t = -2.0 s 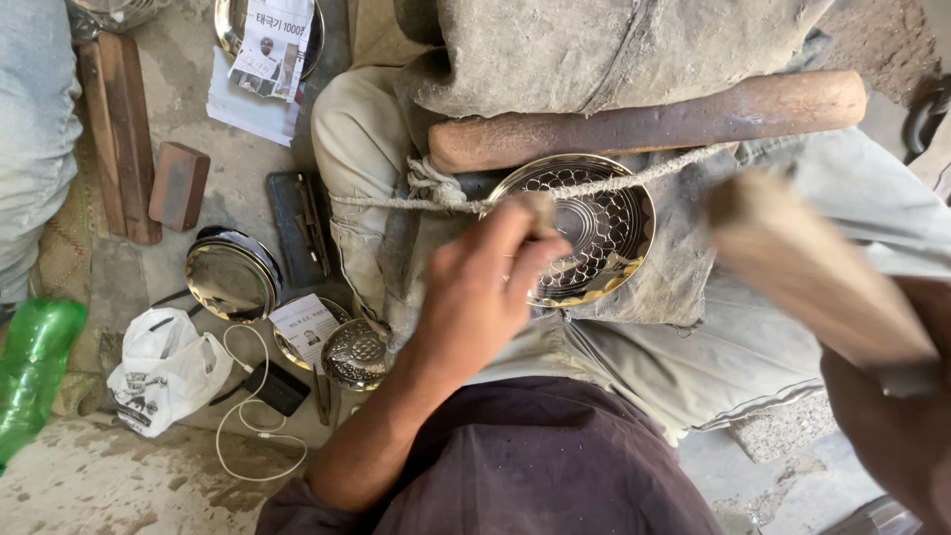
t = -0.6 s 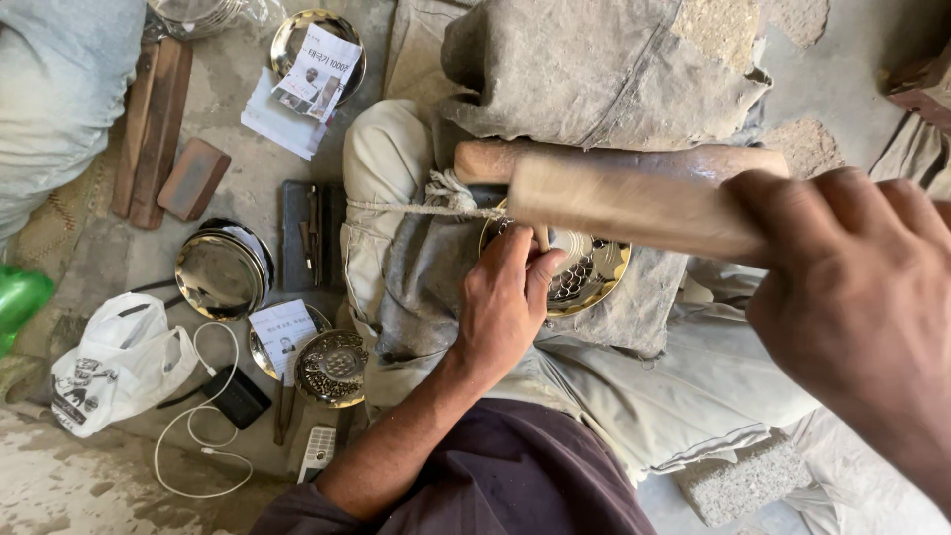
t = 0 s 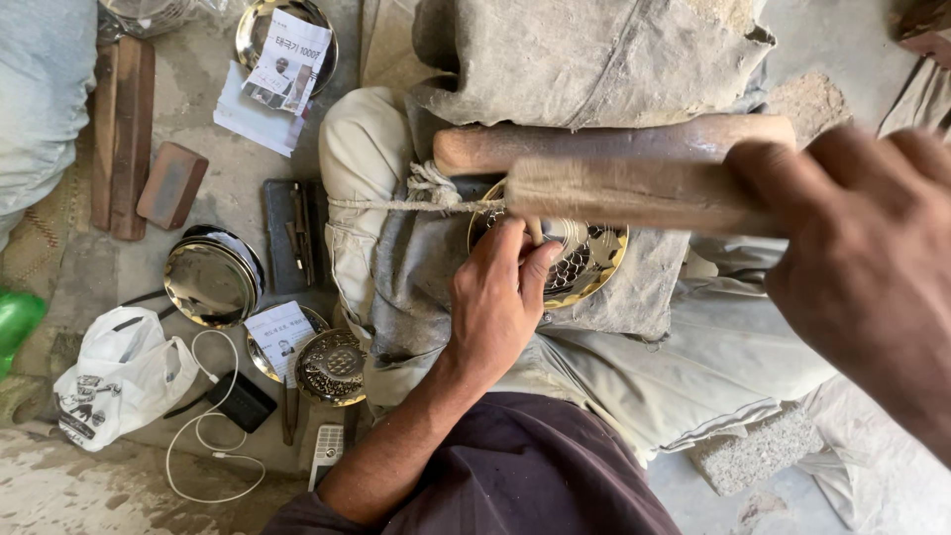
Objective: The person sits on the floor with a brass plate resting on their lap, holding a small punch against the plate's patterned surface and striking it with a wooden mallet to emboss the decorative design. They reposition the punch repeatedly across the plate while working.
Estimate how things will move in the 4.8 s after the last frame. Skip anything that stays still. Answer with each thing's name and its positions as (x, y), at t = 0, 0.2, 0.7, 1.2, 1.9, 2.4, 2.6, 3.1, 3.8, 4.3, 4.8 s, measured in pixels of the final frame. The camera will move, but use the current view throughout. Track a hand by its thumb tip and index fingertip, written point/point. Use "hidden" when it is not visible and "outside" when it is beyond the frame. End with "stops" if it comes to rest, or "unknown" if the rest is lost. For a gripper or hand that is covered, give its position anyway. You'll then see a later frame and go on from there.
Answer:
rectangular wooden mallet: (684, 198) (679, 187) (710, 143) (676, 177) (755, 147) (689, 221) (731, 162) (753, 221) (715, 251) (796, 237) (738, 256)
small metal punch: (535, 232) (532, 228) (534, 229) (536, 231) (531, 237) (536, 249) (538, 238) (540, 221) (575, 242) stops
left hand: (557, 243)/(536, 231) (555, 247)/(535, 227) (557, 249)/(537, 237) (559, 252)/(537, 242) (554, 260)/(533, 246) (555, 261)/(536, 245) (556, 262)/(537, 241) (550, 252)/(536, 220) (570, 275)/(567, 239) stops
right hand: (796, 206)/(791, 134) (792, 208)/(802, 145) (809, 225)/(780, 168) (798, 232)/(779, 178) (773, 218)/(760, 160) (766, 230)/(757, 185) (767, 242)/(761, 200) (764, 279)/(796, 212) (733, 302)/(749, 263) (734, 305)/(759, 261) (721, 320)/(736, 282)

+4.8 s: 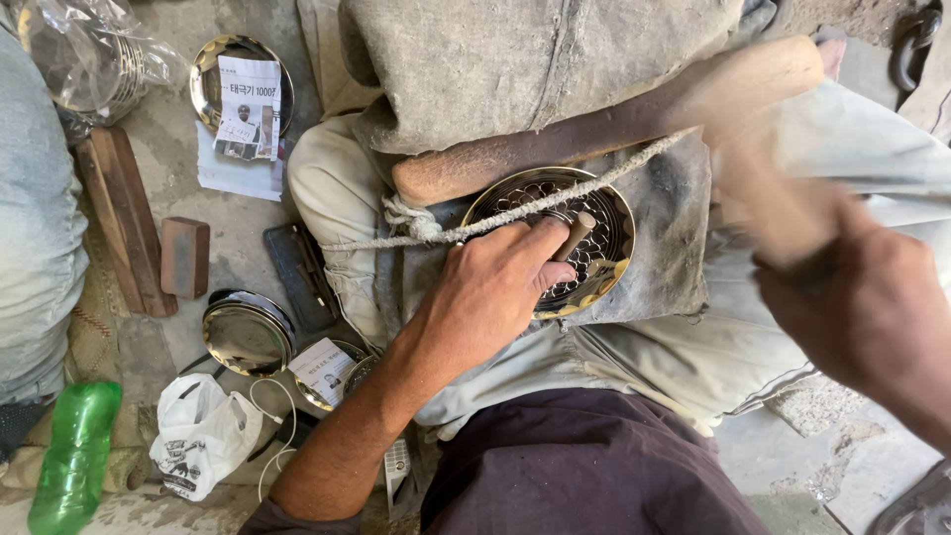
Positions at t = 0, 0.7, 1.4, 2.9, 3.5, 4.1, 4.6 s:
rectangular wooden mallet: (773, 193) (773, 214) (847, 195) (716, 256) (788, 238) (739, 284) (811, 223)
right hand: (766, 270)/(776, 224) (773, 290)/(787, 238) (754, 285)/(776, 227) (758, 285)/(778, 253) (756, 284)/(750, 261) (761, 321)/(768, 277) (733, 328)/(810, 254)

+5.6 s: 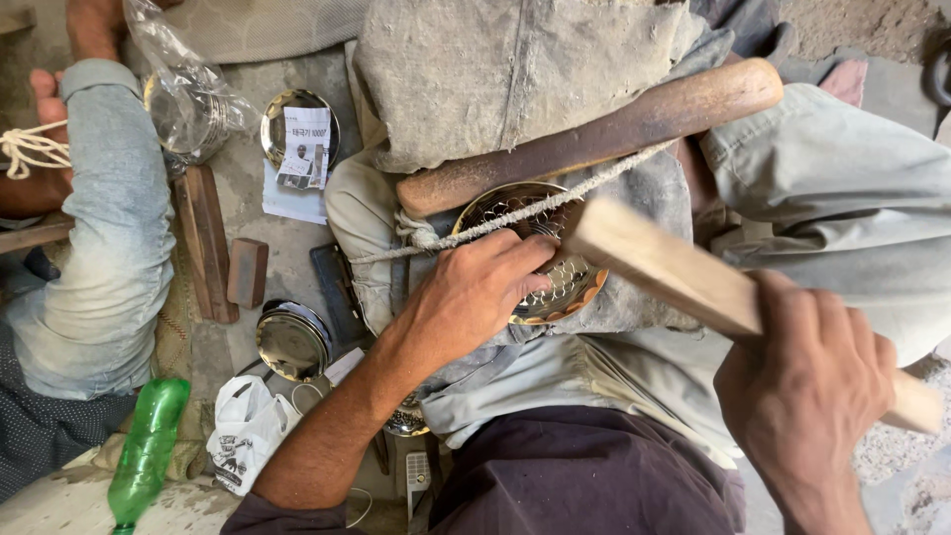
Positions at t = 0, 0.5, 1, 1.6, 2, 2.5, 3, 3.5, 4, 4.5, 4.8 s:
rectangular wooden mallet: (721, 297) (821, 273) (745, 293) (815, 322) (825, 296) (706, 317) (791, 315) (740, 310) (662, 244) (633, 152) (734, 172)
small metal punch: (553, 259) (568, 251) (574, 257) (568, 251) (573, 251) (569, 263) (587, 266) (592, 267) (467, 235) (424, 265) (529, 251)
left hand: (546, 286)/(552, 246) (546, 287)/(555, 248) (551, 289)/(560, 249) (550, 286)/(555, 243) (546, 286)/(558, 244) (547, 286)/(564, 249) (541, 277)/(570, 252) (539, 277)/(576, 257) (489, 257)/(485, 230) (462, 284)/(444, 272) (552, 264)/(535, 244)
right hand: (738, 332)/(784, 280) (740, 347)/(778, 290) (747, 341)/(773, 307) (758, 340)/(774, 326) (743, 317)/(779, 274) (732, 354)/(760, 327) (720, 366)/(759, 336) (711, 370)/(752, 326) (634, 314)/(672, 278) (623, 232)/(661, 190) (724, 276)/(765, 209)

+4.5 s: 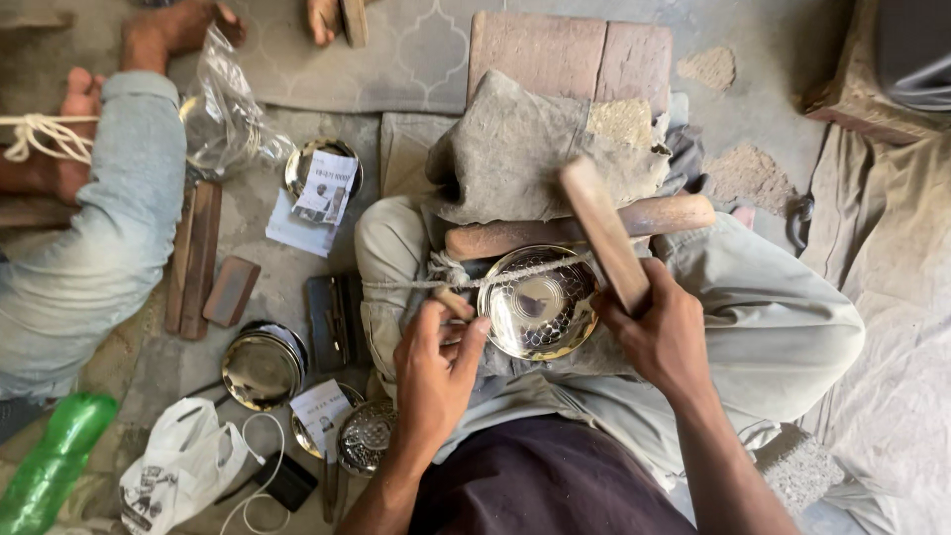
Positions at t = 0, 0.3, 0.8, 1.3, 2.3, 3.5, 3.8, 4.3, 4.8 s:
rectangular wooden mallet: (612, 245) (676, 272) (659, 280) (672, 281) (750, 269) (657, 219) (621, 280) (629, 282) (640, 269)
small metal punch: (453, 302) (533, 304) (549, 306) (552, 308) (560, 311) (527, 311) stops
left hand: (484, 321)/(467, 310) (551, 316)/(538, 299) (563, 321)/(546, 301) (564, 323)/(551, 296) (569, 332)/(558, 303) (543, 325)/(526, 311) stops
right hand: (601, 301)/(628, 275) (667, 343)/(694, 300) (734, 298)/(718, 259) (730, 304)/(727, 271) (750, 325)/(747, 288) (700, 278)/(678, 235) (686, 274)/(684, 233) (689, 275)/(689, 235) (705, 294)/(684, 272)

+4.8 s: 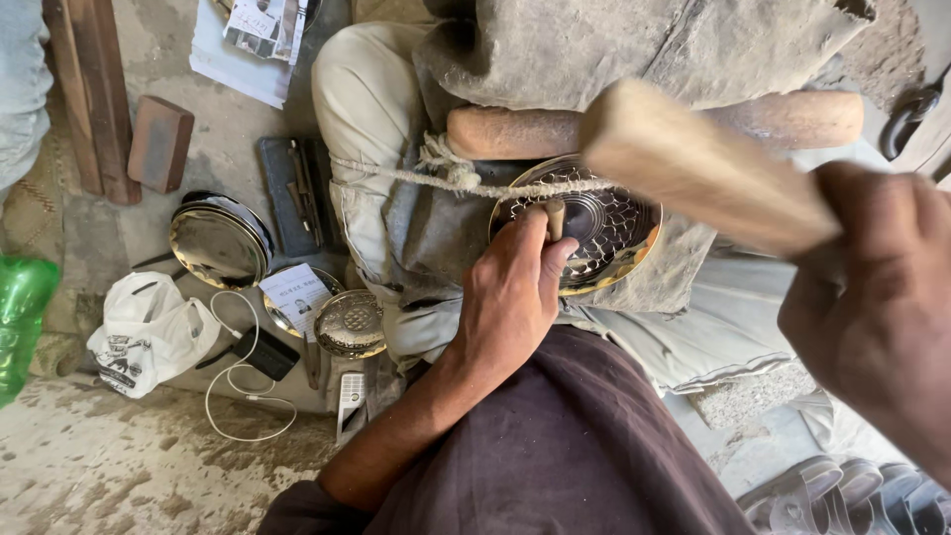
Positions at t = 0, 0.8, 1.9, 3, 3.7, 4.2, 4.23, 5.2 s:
rectangular wooden mallet: (728, 178) (830, 118) (702, 191) (900, 123) (751, 171) (725, 199) (763, 166) (896, 135)
left hand: (572, 242)/(553, 223) (560, 238)/(540, 221) (562, 240)/(541, 228) (567, 232)/(546, 210) (567, 233)/(550, 205) (573, 234)/(557, 204) (573, 234)/(558, 203) (579, 236)/(567, 196)
right hand: (817, 232)/(797, 194) (794, 207)/(789, 169) (776, 204)/(792, 119) (799, 221)/(869, 137) (807, 205)/(820, 163) (824, 215)/(833, 155) (828, 214)/(834, 154) (791, 224)/(818, 161)

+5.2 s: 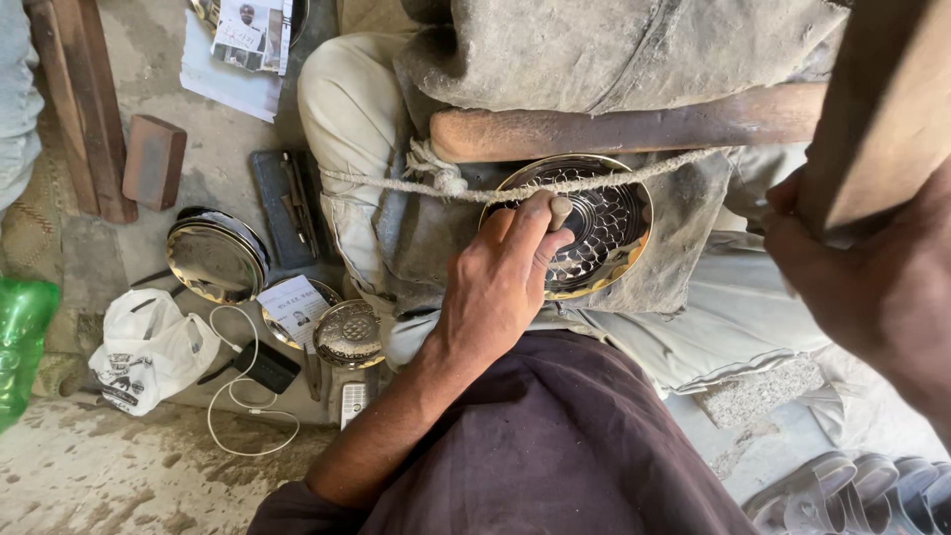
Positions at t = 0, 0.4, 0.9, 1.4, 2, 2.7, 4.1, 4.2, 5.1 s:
rectangular wooden mallet: (884, 119) (731, 194) (693, 203) (707, 225) (711, 215) (710, 201) (770, 136) (761, 128) (822, 138)
small metal punch: (557, 214) (538, 222) (539, 224) (540, 231) (537, 229) (511, 221) (524, 221) stops
left hand: (569, 235)/(555, 195) (554, 237)/(539, 209) (555, 240)/(535, 219) (557, 241)/(538, 214) (552, 243)/(535, 221) (539, 237)/(519, 218) (545, 238)/(524, 228) (541, 240)/(522, 227) (538, 242)/(521, 218)
right hand: (784, 214)/(807, 149) (817, 216)/(815, 168) (795, 219)/(793, 156) (825, 242)/(798, 208) (796, 230)/(793, 198) (786, 210)/(775, 169) (763, 203)/(774, 144) (760, 205)/(772, 142) (772, 234)/(789, 164)

